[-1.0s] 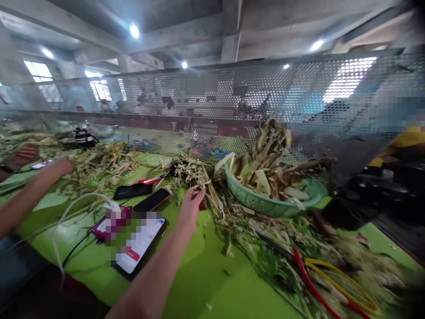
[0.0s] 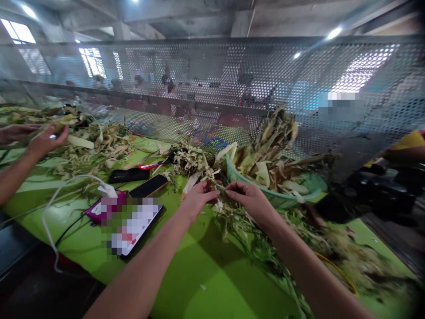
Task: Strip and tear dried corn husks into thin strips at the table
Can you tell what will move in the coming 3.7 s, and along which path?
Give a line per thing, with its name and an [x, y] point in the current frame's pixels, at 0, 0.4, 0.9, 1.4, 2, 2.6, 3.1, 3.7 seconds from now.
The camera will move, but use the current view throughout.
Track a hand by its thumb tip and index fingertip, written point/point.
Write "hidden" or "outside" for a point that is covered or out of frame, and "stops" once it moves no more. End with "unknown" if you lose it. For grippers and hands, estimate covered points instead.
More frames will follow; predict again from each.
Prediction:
left hand: [222, 191]/[221, 183] [221, 191]/[220, 184] [220, 190]/[217, 192] [224, 198]/[222, 200] [218, 186]/[217, 186] [219, 185]/[216, 189] [218, 183]/[215, 189] [205, 175]/[209, 182]

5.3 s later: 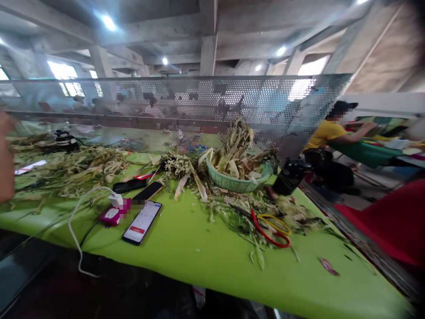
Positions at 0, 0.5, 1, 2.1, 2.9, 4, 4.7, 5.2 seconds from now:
long dried corn husk: [198, 182] [198, 182] [198, 182] [218, 205] [207, 200] [210, 204] [211, 204] [225, 178]

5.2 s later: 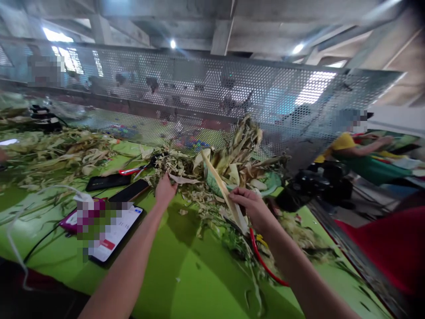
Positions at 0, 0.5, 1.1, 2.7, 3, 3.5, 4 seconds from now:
long dried corn husk: [223, 190] [217, 185] [217, 187] [214, 188] stops
right hand: [229, 195]/[232, 201] [222, 195]/[224, 199] [214, 205]/[214, 205] [214, 206]/[214, 207] [214, 205]/[212, 204] [214, 206]/[214, 208] [215, 203]/[215, 203]

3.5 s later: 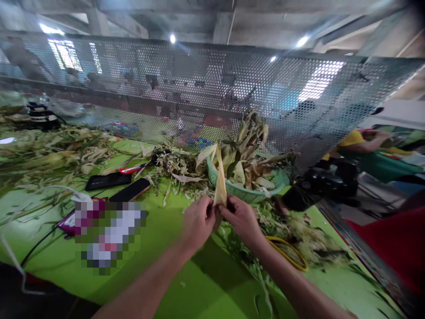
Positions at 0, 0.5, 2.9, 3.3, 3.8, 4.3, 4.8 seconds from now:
long dried corn husk: [220, 186] [219, 185] [265, 166] [248, 175] [238, 182] [237, 181] [244, 187]
left hand: [215, 208]/[215, 211] [220, 206]/[220, 206] [210, 190]/[208, 187] [244, 198]/[237, 199] [228, 198]/[227, 198] [226, 199]/[224, 199] [227, 202]/[229, 201]
right hand: [220, 207]/[220, 208] [221, 203]/[221, 204] [266, 181]/[265, 184] [244, 193]/[244, 196] [230, 199]/[233, 201] [230, 199]/[231, 202] [232, 199]/[235, 202]

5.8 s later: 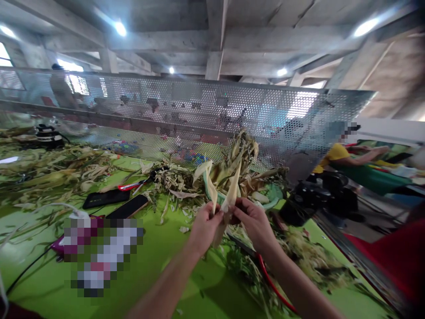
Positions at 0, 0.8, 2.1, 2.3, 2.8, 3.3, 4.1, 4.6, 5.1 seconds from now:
long dried corn husk: [230, 197] [241, 211] [183, 187] [182, 186] [205, 192] [208, 197] [207, 189] [208, 192] [210, 192]
left hand: [226, 211]/[226, 214] [247, 233]/[247, 234] [190, 192]/[189, 196] [193, 194]/[191, 196] [216, 207]/[212, 207] [213, 203]/[209, 207] [213, 202]/[213, 207] [208, 201]/[204, 206] unknown
right hand: [228, 206]/[229, 207] [240, 201]/[241, 200] [332, 180]/[338, 175] [270, 190]/[270, 186] [217, 215]/[219, 220] [219, 209]/[223, 213] [219, 207]/[221, 215] [229, 204]/[230, 205] [217, 213]/[218, 207]

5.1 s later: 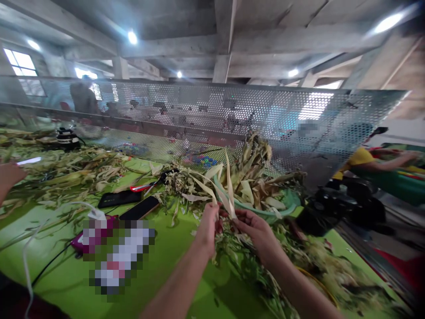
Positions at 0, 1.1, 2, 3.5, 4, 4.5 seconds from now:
long dried corn husk: [224, 197] [213, 198] [201, 201] [197, 190] [199, 188] [212, 190]
broad curled corn husk: hidden hidden [243, 194] [247, 186] [235, 186] [228, 190]
right hand: [233, 219]/[232, 213] [218, 236]/[223, 237] [220, 231]/[222, 242] [246, 185]/[254, 190] [246, 186]/[241, 172] [234, 204]/[226, 193]

